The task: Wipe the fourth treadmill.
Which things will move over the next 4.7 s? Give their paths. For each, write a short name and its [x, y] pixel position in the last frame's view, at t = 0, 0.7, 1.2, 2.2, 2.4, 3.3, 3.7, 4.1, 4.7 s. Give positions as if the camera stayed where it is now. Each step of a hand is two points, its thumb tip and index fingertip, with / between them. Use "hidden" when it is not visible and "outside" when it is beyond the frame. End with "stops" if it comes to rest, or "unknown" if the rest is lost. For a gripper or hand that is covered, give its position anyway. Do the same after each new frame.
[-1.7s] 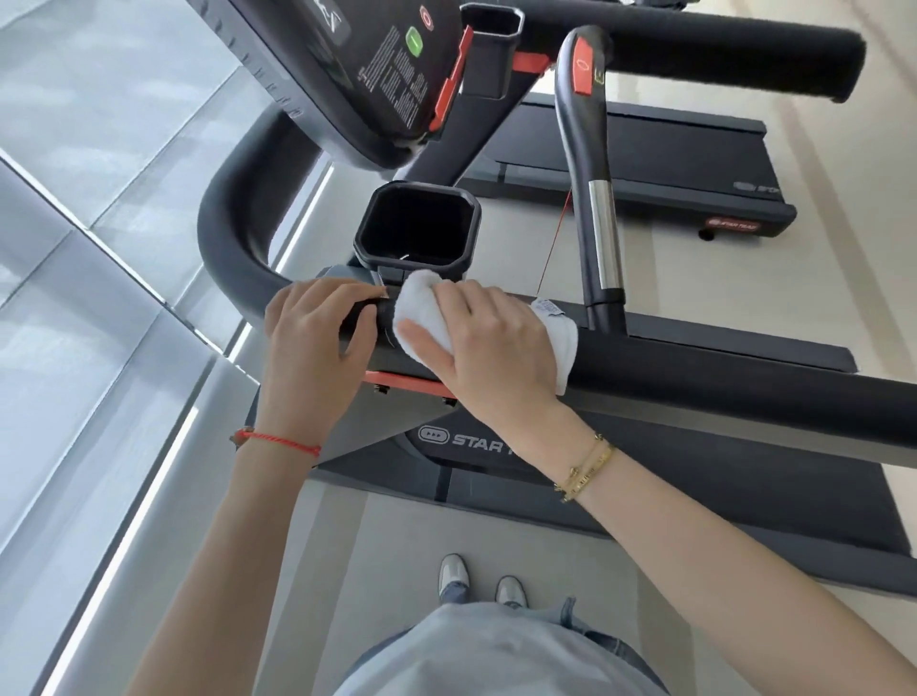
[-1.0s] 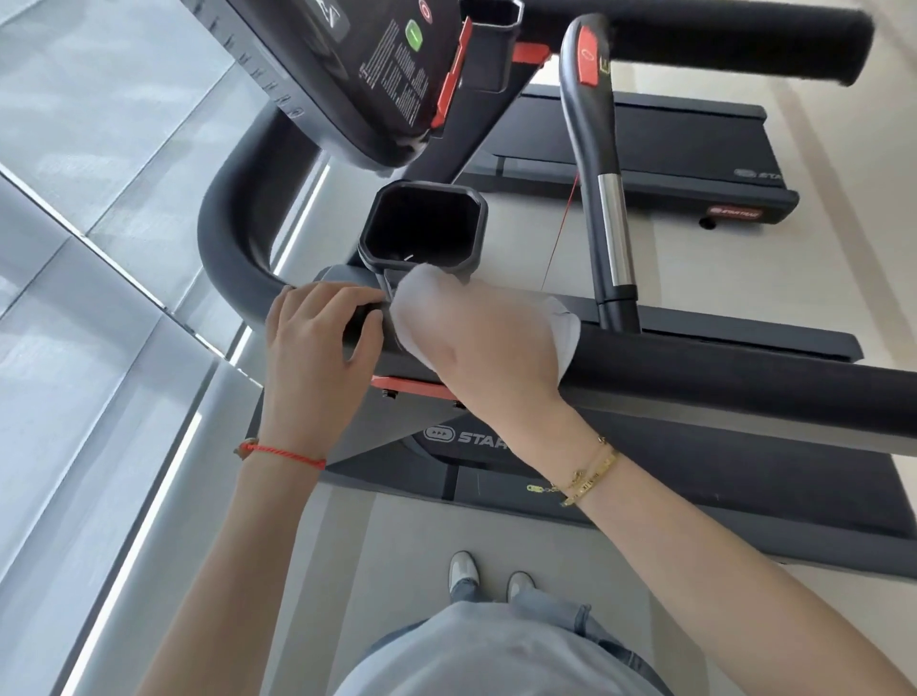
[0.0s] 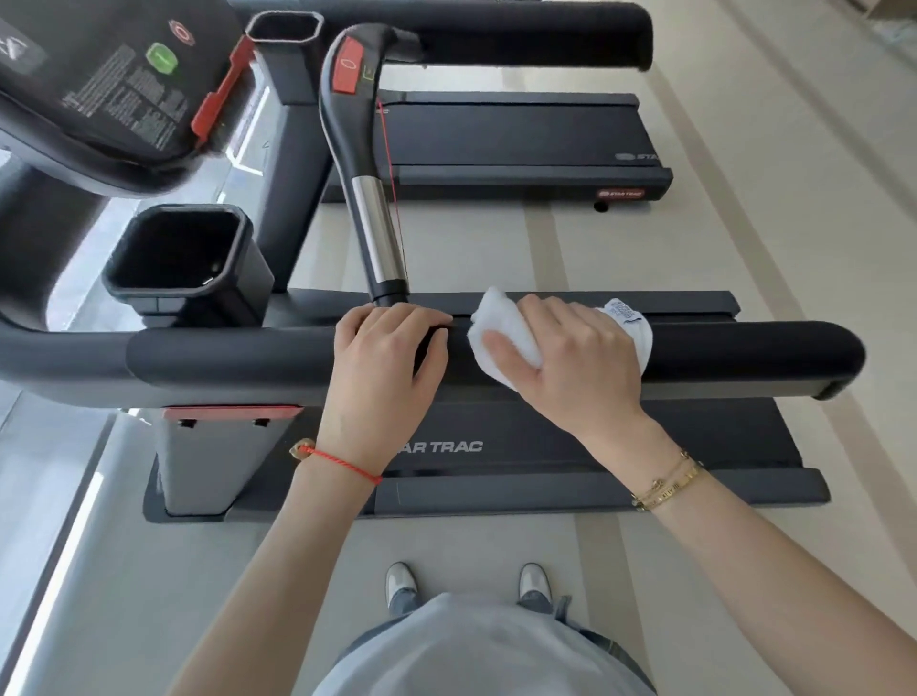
white cleaning cloth: [556, 334] [798, 337] [870, 362] [798, 338] [758, 333] [397, 344] [225, 340] [192, 342] [263, 265]
left hand: [433, 330]/[443, 324] [639, 333]/[635, 327] [746, 331]/[724, 323] [694, 333]/[680, 327] [643, 335]/[634, 327] [290, 345]/[299, 328] [103, 355]/[122, 332] [72, 344]/[99, 327] [91, 249]/[100, 228]
right hand: [500, 319]/[538, 330] [754, 317]/[765, 329] [876, 321]/[834, 322] [755, 328]/[756, 319] [705, 331]/[717, 321] [332, 379]/[346, 311] [140, 371]/[180, 306] [105, 348]/[170, 315] [221, 228]/[270, 214]

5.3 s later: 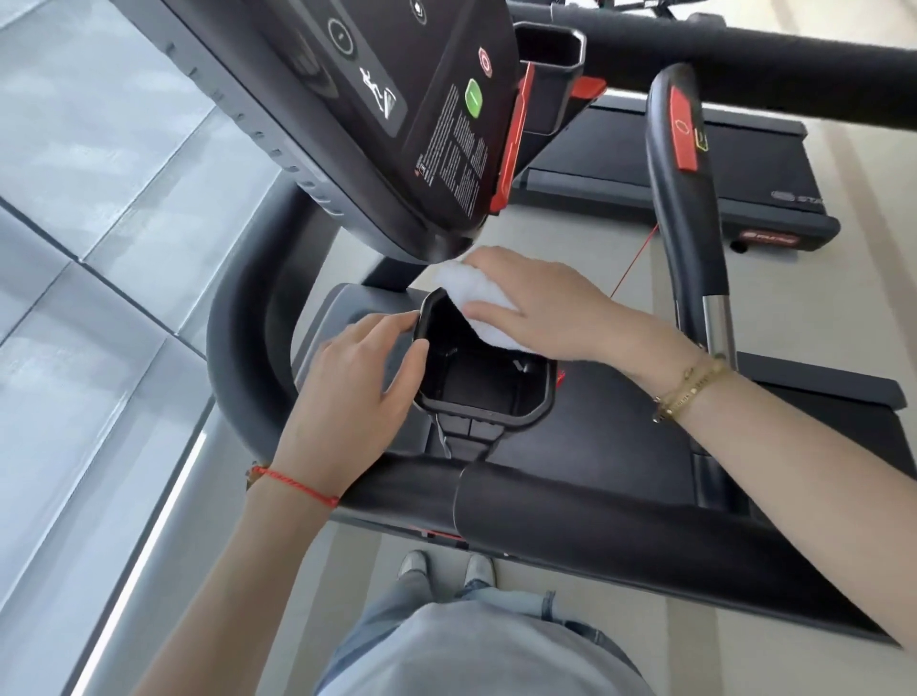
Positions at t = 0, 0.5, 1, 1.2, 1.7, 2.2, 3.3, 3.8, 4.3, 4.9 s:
white cleaning cloth: [484, 306] [497, 309] [537, 369] [536, 334] [506, 318] [507, 324] [480, 395] [558, 371] [526, 323] [478, 308]
right hand: [465, 300]/[467, 270] [469, 293]/[481, 278] [512, 344]/[554, 289] [516, 311]/[540, 271] [482, 308]/[480, 263] [497, 321]/[474, 265] [437, 410]/[445, 375] [536, 391]/[534, 349] [506, 301]/[515, 258] [466, 304]/[481, 277]

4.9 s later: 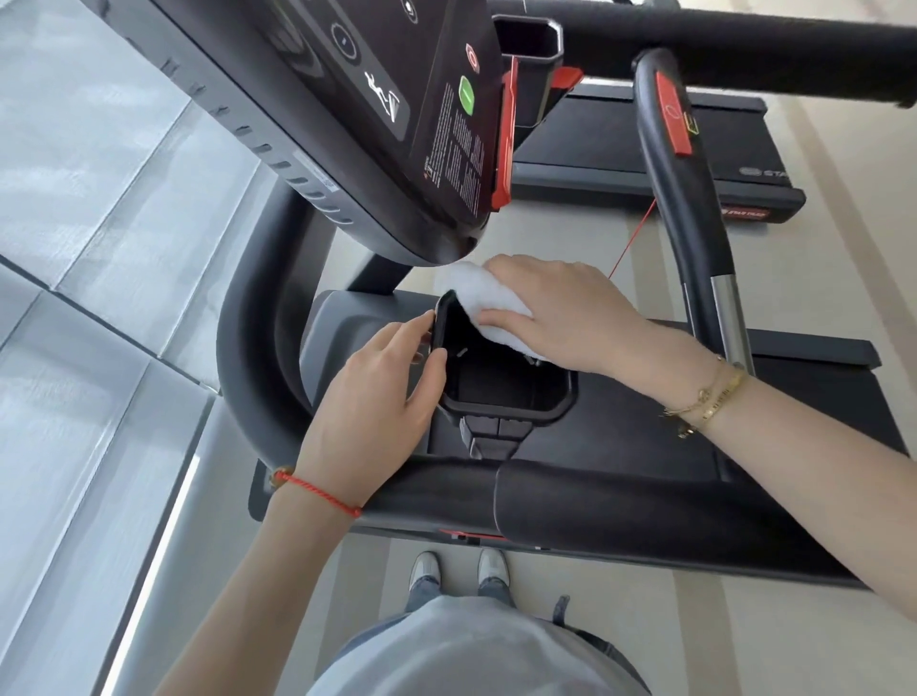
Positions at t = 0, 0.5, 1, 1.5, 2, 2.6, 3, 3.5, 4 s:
white cleaning cloth: [490, 306] [494, 304] [547, 337] [554, 360] [554, 352] [549, 344] [514, 394] [493, 388] [480, 390]
left hand: [441, 351]/[435, 307] [442, 350]/[436, 304] [439, 350]/[435, 308] [442, 351]/[440, 310] [440, 349]/[436, 311] [439, 350]/[435, 312] [427, 340]/[434, 308] [403, 346]/[421, 313] [405, 349]/[426, 316]
right hand: [479, 303]/[490, 274] [482, 304]/[496, 275] [521, 315]/[535, 281] [531, 333]/[562, 288] [530, 331]/[560, 292] [544, 329]/[540, 281] [462, 410]/[475, 400] [425, 356]/[466, 387] [416, 363]/[468, 380]

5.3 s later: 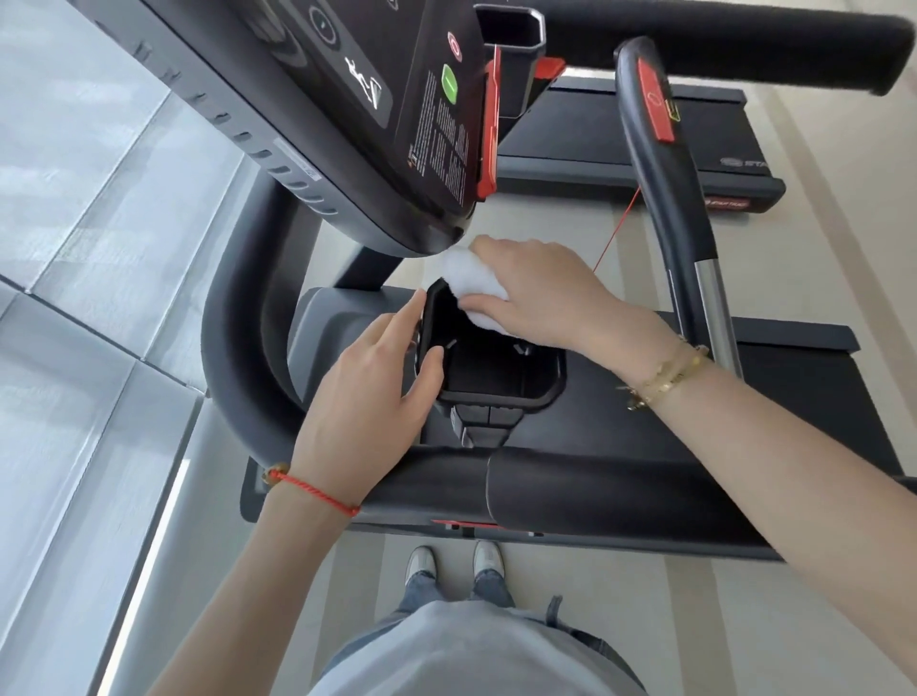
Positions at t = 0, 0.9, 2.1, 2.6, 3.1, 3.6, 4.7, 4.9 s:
white cleaning cloth: [480, 287] [547, 337] [499, 376] [579, 331] [547, 320] [525, 301] [546, 349] [542, 335]
right hand: [460, 291]/[480, 262] [520, 315]/[523, 271] [448, 408]/[485, 396] [535, 343]/[555, 298] [518, 310]/[542, 281] [487, 309]/[504, 275] [517, 338]/[542, 278] [514, 311]/[531, 270]

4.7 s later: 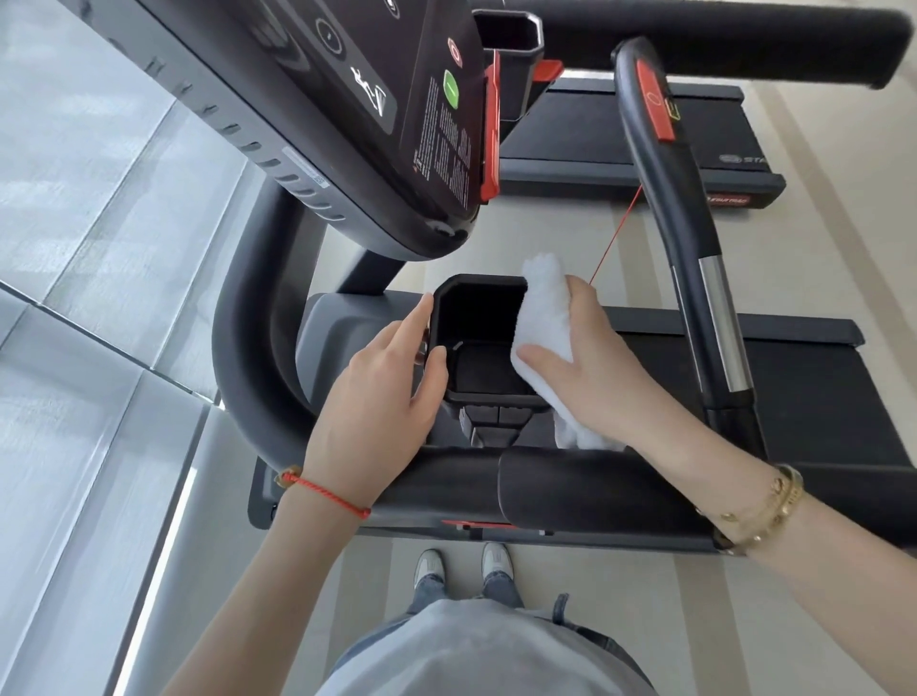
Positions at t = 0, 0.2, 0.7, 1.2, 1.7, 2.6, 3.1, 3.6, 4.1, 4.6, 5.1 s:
white cleaning cloth: [552, 349] [547, 335] [522, 307] [558, 343] [555, 336] [530, 304] [549, 318] [557, 360] [555, 361] [568, 334] [508, 375]
left hand: [442, 351]/[434, 289] [441, 350]/[433, 289] [442, 349]/[436, 290] [439, 350]/[434, 289] [440, 350]/[437, 289] [438, 349]/[430, 288] [439, 349]/[432, 288] [442, 349]/[436, 289] [440, 351]/[435, 288] [441, 350]/[437, 288] [416, 377]/[422, 336]
right hand: [522, 339]/[546, 279] [519, 313]/[535, 271] [511, 321]/[498, 269] [537, 317]/[527, 295] [532, 318]/[523, 282] [497, 299]/[525, 286] [518, 297]/[544, 291] [529, 342]/[564, 320] [528, 348]/[561, 330] [542, 304]/[535, 278] [445, 402]/[481, 390]

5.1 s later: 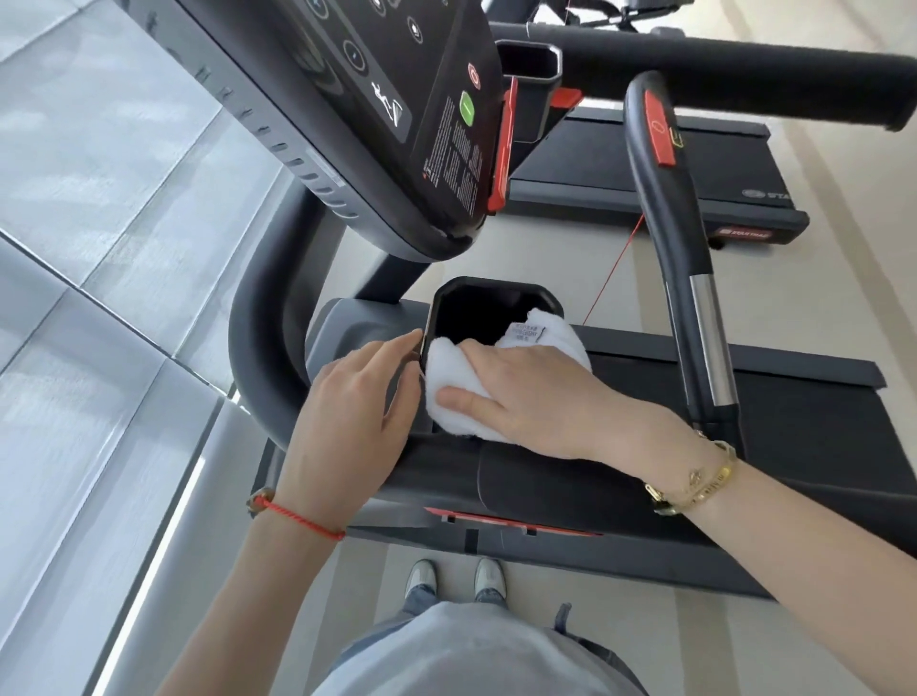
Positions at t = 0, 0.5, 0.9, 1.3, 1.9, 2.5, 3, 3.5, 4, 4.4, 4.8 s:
white cleaning cloth: [499, 372] [550, 392] [600, 488] [686, 520] [743, 525] outside outside outside outside outside outside
left hand: [411, 367]/[421, 330] [414, 375]/[424, 344] [429, 437]/[444, 400] [440, 474]/[457, 437] [530, 474]/[540, 445] [776, 500]/[774, 476] outside/[913, 499] outside/[911, 506] outside outside outside
right hand: [436, 391]/[473, 385] [527, 456]/[489, 387] [563, 539]/[542, 452] [586, 496]/[610, 460] [655, 481]/[679, 464] [881, 502]/[889, 502] outside outside outside outside outside

